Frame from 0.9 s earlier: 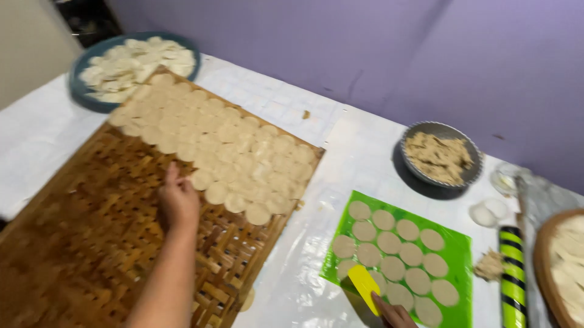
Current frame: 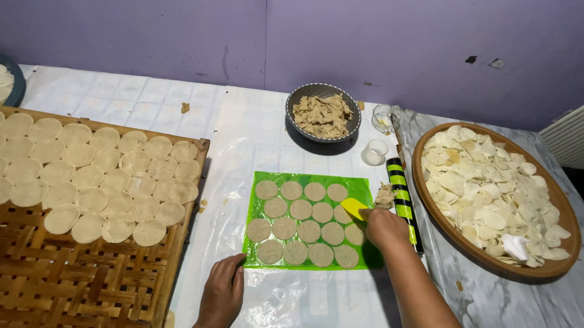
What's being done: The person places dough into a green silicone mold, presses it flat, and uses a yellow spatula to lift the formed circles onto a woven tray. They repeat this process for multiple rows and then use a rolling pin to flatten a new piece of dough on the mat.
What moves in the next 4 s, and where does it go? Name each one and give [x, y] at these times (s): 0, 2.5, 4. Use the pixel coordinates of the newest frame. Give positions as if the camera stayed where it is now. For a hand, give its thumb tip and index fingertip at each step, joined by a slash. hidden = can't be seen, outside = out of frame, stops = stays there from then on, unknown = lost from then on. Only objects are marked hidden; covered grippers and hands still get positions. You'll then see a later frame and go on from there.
yellow spatula: [355, 209] [301, 251] [356, 231]
round dough disc: [337, 192] [28, 221] [28, 219]
left hand: [243, 272]/[244, 257] [36, 219]/outside [239, 269]/[240, 255]
right hand: [367, 225]/[363, 214] [325, 274]/[314, 261] [376, 248]/[363, 235]

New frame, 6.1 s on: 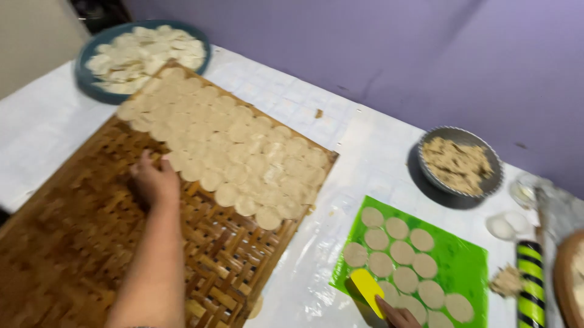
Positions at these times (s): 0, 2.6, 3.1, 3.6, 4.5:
yellow spatula: [368, 288] hidden hidden [374, 300] [448, 320]
round dough disc: [459, 307] [163, 155] [156, 147] [147, 150] [147, 150]
left hand: [166, 161]/[152, 153] [163, 155]/[162, 150] [148, 145]/[146, 141] [142, 147]/[130, 144] [330, 295]/[335, 287]

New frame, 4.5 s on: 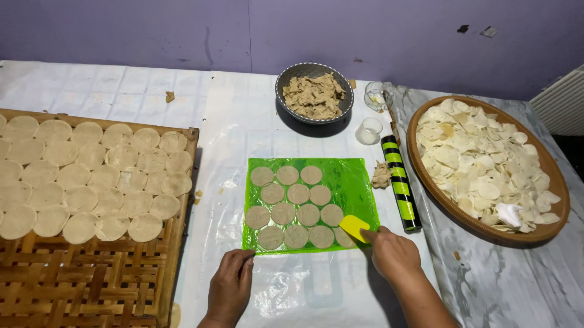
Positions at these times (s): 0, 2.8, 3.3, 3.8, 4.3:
yellow spatula: [355, 228] [306, 239] [374, 246] [364, 251] [341, 247]
round dough disc: [345, 238] [345, 238] [345, 238] [345, 238] [321, 238]
left hand: [250, 265]/[253, 255] outside [245, 273]/[249, 261] [248, 277]/[254, 267] [256, 257]/[269, 255]
right hand: [380, 247]/[365, 234] [324, 253]/[319, 245] [395, 269]/[390, 251] [390, 266]/[378, 253] [366, 267]/[353, 249]

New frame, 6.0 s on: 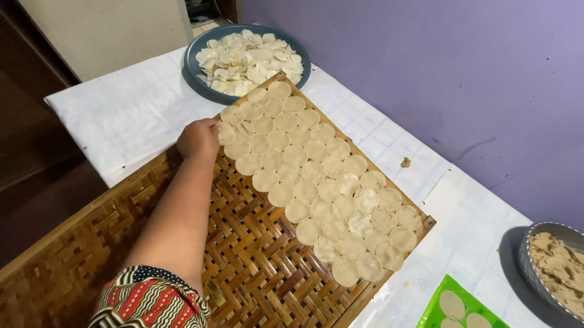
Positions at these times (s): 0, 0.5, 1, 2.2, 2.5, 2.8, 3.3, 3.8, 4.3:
round dough disc: outside outside outside outside outside outside outside outside [364, 304]
left hand: [217, 129]/[217, 125] [205, 123]/[195, 111] [339, 284]/[351, 276] outside outside outside outside outside [366, 304]/[369, 297]

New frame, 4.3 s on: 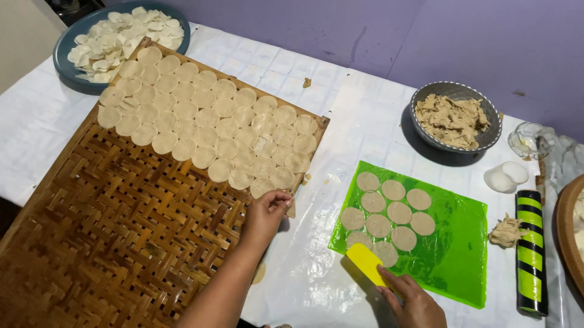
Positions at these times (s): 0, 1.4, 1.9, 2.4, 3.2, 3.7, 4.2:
yellow spatula: [367, 263] [435, 251] [428, 241] [355, 256] [374, 254] [433, 231] [435, 221]
round dough disc: [422, 223] [422, 223] [412, 221] [331, 243] [263, 212] stops
left hand: [290, 206]/[291, 199] [326, 257]/[331, 249] [335, 243]/[343, 242] [326, 244]/[325, 239] [258, 212]/[256, 208] [254, 216]/[246, 201] [251, 213]/[242, 201]
right hand: [380, 292]/[381, 271] [441, 272]/[448, 262] [431, 268]/[437, 250] [363, 283]/[366, 262] [384, 283]/[387, 263] [439, 249]/[445, 241] [436, 237]/[444, 228]

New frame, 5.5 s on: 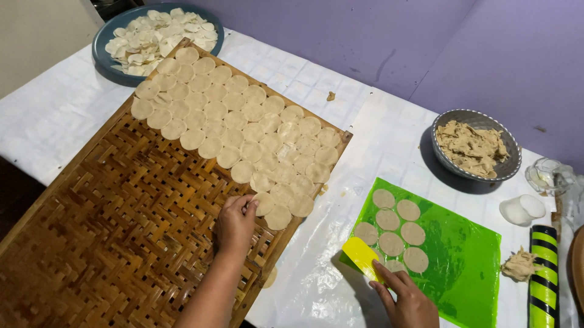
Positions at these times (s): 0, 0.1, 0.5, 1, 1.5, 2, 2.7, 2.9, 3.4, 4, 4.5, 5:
yellow spatula: [363, 258] [366, 261] [455, 279] [430, 295] [426, 275] [363, 272] [371, 269] [374, 271] [431, 270] [434, 254] [376, 256] [365, 258]
round dough disc: [415, 260] [415, 260] [415, 260] [415, 260] [407, 254] [338, 256] [240, 195] stops
round dough disc: [391, 243] [391, 243] [391, 243] [391, 243] [391, 243] [391, 243] [391, 243] [391, 243] [391, 243] [417, 238] [351, 245] [274, 215]
left hand: [255, 205]/[254, 201] [253, 205]/[253, 202] [250, 209]/[243, 195] [247, 208]/[239, 199] [297, 225]/[298, 214] [332, 252]/[332, 249] [233, 192]/[233, 193] [232, 194]/[233, 192] [225, 197]/[220, 192] [254, 205]/[248, 194] [332, 234]/[342, 238] [280, 215]/[282, 211]
right hand: [373, 286]/[376, 266] [377, 290]/[379, 269] [458, 309]/[467, 295] [442, 321]/[445, 308] [430, 307]/[437, 286] [374, 299]/[375, 277] [382, 297]/[384, 277] [387, 300]/[389, 280] [437, 292]/[444, 283] [436, 277]/[443, 265] [386, 286]/[389, 264] [375, 283]/[377, 263]

